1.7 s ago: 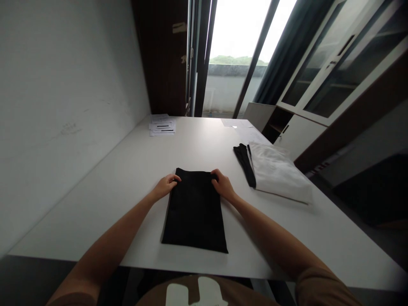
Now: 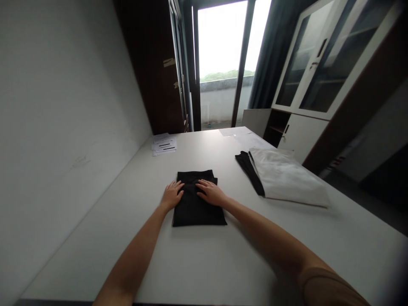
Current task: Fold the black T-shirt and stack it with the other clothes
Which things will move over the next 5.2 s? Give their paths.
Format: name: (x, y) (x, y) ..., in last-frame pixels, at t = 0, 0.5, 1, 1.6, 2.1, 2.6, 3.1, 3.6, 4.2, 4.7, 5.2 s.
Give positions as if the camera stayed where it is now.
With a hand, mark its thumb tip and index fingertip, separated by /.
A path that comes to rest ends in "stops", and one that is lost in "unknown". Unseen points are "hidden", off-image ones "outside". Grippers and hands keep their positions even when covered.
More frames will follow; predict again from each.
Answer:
left hand: (184, 192)/(186, 185) (176, 189)/(179, 184) (177, 190)/(179, 185) (177, 190)/(179, 186) (178, 189)/(181, 185) (185, 192)/(187, 186) (178, 189)/(177, 182) (178, 190)/(177, 183) (205, 206)/(207, 195) (220, 230)/(230, 219) (222, 232)/(225, 226)
right hand: (198, 194)/(196, 186) (189, 213)/(184, 202) (183, 232)/(173, 229) (179, 238)/(168, 227) (183, 234)/(172, 226) (184, 242)/(171, 236) (182, 239)/(174, 236) (195, 196)/(192, 187) (208, 184)/(207, 176) (207, 185)/(206, 178) (205, 187)/(204, 180)

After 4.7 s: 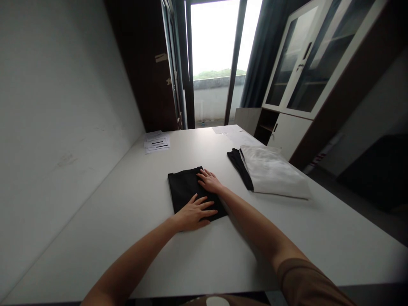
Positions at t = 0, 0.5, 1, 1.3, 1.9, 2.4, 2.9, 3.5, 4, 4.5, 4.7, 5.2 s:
plain black garment: (194, 193) (194, 193) (194, 193) (194, 193) (194, 193) (194, 193) (185, 199) (191, 191) (252, 147) (271, 168) (271, 168) (275, 171)
left hand: (210, 223)/(219, 213) (211, 226)/(214, 219) (218, 235)/(225, 220) (216, 229)/(220, 210) (192, 196)/(191, 187) (173, 185)/(168, 180) stops
right hand: (199, 182)/(197, 175) (197, 183)/(195, 176) (200, 178)/(202, 171) (197, 182)/(196, 174) (206, 174)/(207, 172) (199, 181)/(204, 180) (195, 185)/(193, 176) (199, 172)/(193, 160) (257, 126)/(256, 119) (278, 163)/(277, 160) (282, 157)/(280, 151) (257, 160)/(261, 155)

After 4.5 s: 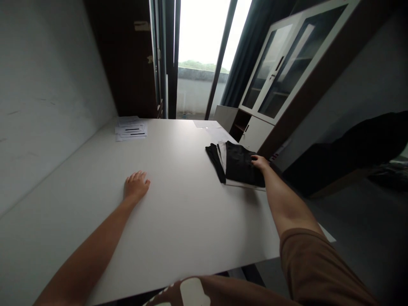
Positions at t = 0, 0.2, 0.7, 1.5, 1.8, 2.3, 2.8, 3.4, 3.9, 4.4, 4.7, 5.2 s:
left hand: (147, 180)/(146, 174) (147, 181)/(145, 174) (147, 180)/(146, 173) (151, 181)/(149, 174) (162, 183)/(162, 173) (170, 195)/(171, 179) unknown
right hand: (248, 160)/(248, 157) (252, 155)/(251, 149) (232, 156)/(236, 151) (219, 162)/(219, 162) (181, 186)/(178, 174) (178, 198)/(175, 178) (178, 198)/(175, 181) (178, 198)/(175, 181) (179, 196)/(175, 183) (227, 152)/(231, 151) (220, 146)/(223, 144) (213, 142)/(211, 142)

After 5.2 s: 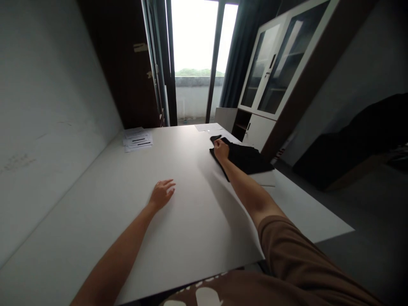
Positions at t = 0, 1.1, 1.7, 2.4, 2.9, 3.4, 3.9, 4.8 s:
plain black garment: (244, 156) (112, 223) (53, 222) (71, 202) stops
large white garment: (263, 178) (263, 178) (256, 164) (163, 213) (143, 211) (111, 211) (92, 214) (100, 196)
black garment with white logo: hidden hidden hidden (250, 160) (250, 160) (254, 160) (225, 157) (141, 205)
left hand: (173, 189)/(176, 185) (153, 186)/(152, 179) (108, 199)/(107, 193) (175, 173)/(176, 170) (162, 180)/(160, 172) (134, 196)/(136, 198) (106, 206)/(96, 215) (155, 191)/(155, 182)
right hand: (216, 143)/(214, 144) (219, 153)/(220, 150) (231, 148)/(228, 148) (173, 225)/(170, 227) (226, 159)/(227, 156) (235, 153)/(234, 153) (192, 172)/(192, 175) (231, 158)/(232, 156)

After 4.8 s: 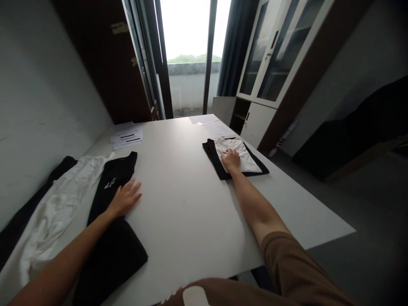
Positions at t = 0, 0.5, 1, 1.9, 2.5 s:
black garment with white logo: (112, 217) (91, 212) (71, 212) stops
small white garment: (241, 156) (238, 157) (162, 192) (113, 209) (108, 216)
wide black garment: (220, 165) (220, 165) (220, 165) (220, 165) (174, 170)
left hand: (139, 193)/(141, 183) (115, 201)/(118, 200) (126, 194)/(127, 200) (117, 184)/(119, 177) (123, 179)/(128, 177)
right hand: (223, 153)/(225, 150) (223, 148)/(222, 148) (157, 220)/(156, 220) (212, 156)/(219, 154) (171, 188)/(171, 186)

